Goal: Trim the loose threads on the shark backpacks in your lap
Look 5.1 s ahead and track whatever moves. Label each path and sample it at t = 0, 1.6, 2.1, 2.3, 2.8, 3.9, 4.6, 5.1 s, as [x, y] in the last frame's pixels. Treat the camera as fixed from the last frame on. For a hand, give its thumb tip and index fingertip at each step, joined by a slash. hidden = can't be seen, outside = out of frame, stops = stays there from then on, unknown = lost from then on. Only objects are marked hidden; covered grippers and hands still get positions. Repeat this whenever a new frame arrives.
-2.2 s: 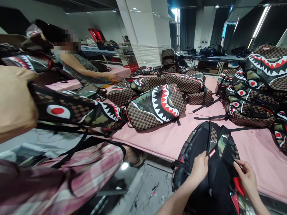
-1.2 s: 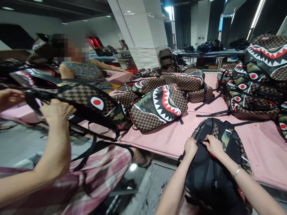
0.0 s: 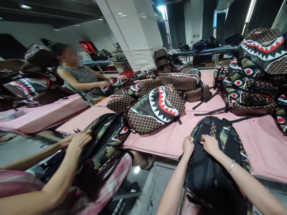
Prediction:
checkered shark backpack with open red-lined zipper: [215, 164] [217, 132] [212, 136] [218, 137] [222, 139] [226, 138] [222, 137] [198, 144]
thread snips with red ribbon: [200, 142] [253, 150] [251, 159] [250, 160] [271, 167] [261, 152] [272, 161] hidden
right hand: [202, 141]/[203, 141] [248, 161]/[245, 157] [246, 163]/[247, 150] [245, 165]/[245, 151] [264, 170]/[257, 157] [261, 155]/[256, 169] [272, 159]/[255, 157] unknown

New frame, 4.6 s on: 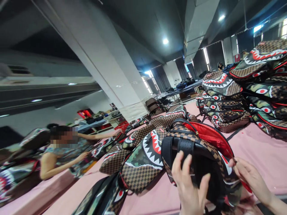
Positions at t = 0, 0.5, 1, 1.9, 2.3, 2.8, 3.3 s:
checkered shark backpack with open red-lined zipper: [200, 161] [185, 176] [174, 187] [174, 190] [174, 186] [179, 179] [192, 172]
thread snips with red ribbon: [238, 167] hidden hidden [173, 168] [179, 165] [210, 134] [205, 138]
left hand: [202, 174]/[195, 161] [162, 169]/[155, 153] [152, 177]/[152, 165] [158, 171]/[161, 172] [151, 156]/[158, 152] [171, 147]/[178, 139] [172, 138]/[177, 127]

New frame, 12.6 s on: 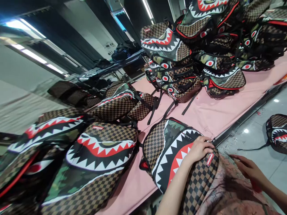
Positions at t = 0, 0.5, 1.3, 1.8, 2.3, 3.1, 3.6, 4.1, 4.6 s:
thread snips with red ribbon: [234, 159] [223, 159] [230, 161] [220, 170] [226, 151] [220, 146] [216, 150] [211, 156] [219, 146]
left hand: [214, 151]/[215, 149] [215, 152]/[214, 153] [205, 158]/[211, 154] [205, 167]/[207, 166] [213, 179]/[214, 179] [216, 187]/[220, 179] [214, 189]/[218, 182] [212, 191]/[215, 184] [218, 198]/[219, 197]
right hand: [234, 159]/[231, 156] [221, 160]/[222, 159] [227, 164]/[226, 159] [220, 174]/[217, 169] [227, 155]/[224, 150] [221, 148]/[219, 148] [217, 150]/[215, 150] [214, 153]/[212, 157] [217, 149]/[216, 148]

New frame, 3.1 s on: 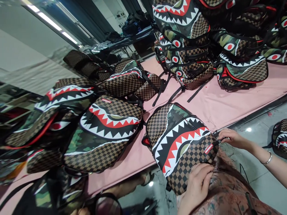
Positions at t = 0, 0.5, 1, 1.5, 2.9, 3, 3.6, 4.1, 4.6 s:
checkered camo shark backpack: [180, 146] [179, 147] [177, 148] [177, 147] [175, 146] [175, 146] [174, 147] [174, 147] [177, 144]
thread snips with red ribbon: [221, 140] [216, 142] [210, 147] [220, 139] [217, 133] [217, 133] [211, 142] [211, 139] [226, 141]
left hand: [210, 176]/[215, 170] [208, 177]/[213, 172] [205, 178]/[210, 173] [209, 186]/[211, 185] [205, 176]/[207, 175] [205, 176]/[207, 175] [202, 177]/[204, 177] [201, 178]/[203, 177] [211, 143]/[212, 144]
right hand: [221, 142]/[219, 141] [217, 143]/[215, 143] [213, 145]/[211, 148] [218, 142]/[216, 140] [218, 138]/[219, 137] [217, 138]/[218, 138] [211, 144]/[212, 144] [209, 142]/[210, 141] [226, 143]/[226, 142]

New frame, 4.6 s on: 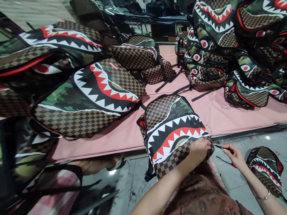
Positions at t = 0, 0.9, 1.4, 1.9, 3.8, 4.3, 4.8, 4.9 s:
checkered camo shark backpack: [175, 136] [177, 140] [179, 141] [175, 142] hidden [199, 127] [195, 130] [192, 130]
thread snips with red ribbon: [223, 148] [222, 146] [214, 148] hidden hidden hidden [189, 159] [191, 158]
left hand: [209, 145]/[210, 146] [210, 153]/[210, 157] [156, 164]/[147, 158] [152, 141]/[155, 137] unknown
right hand: [223, 149]/[222, 148] [222, 148]/[219, 147] [208, 147]/[206, 149] unknown

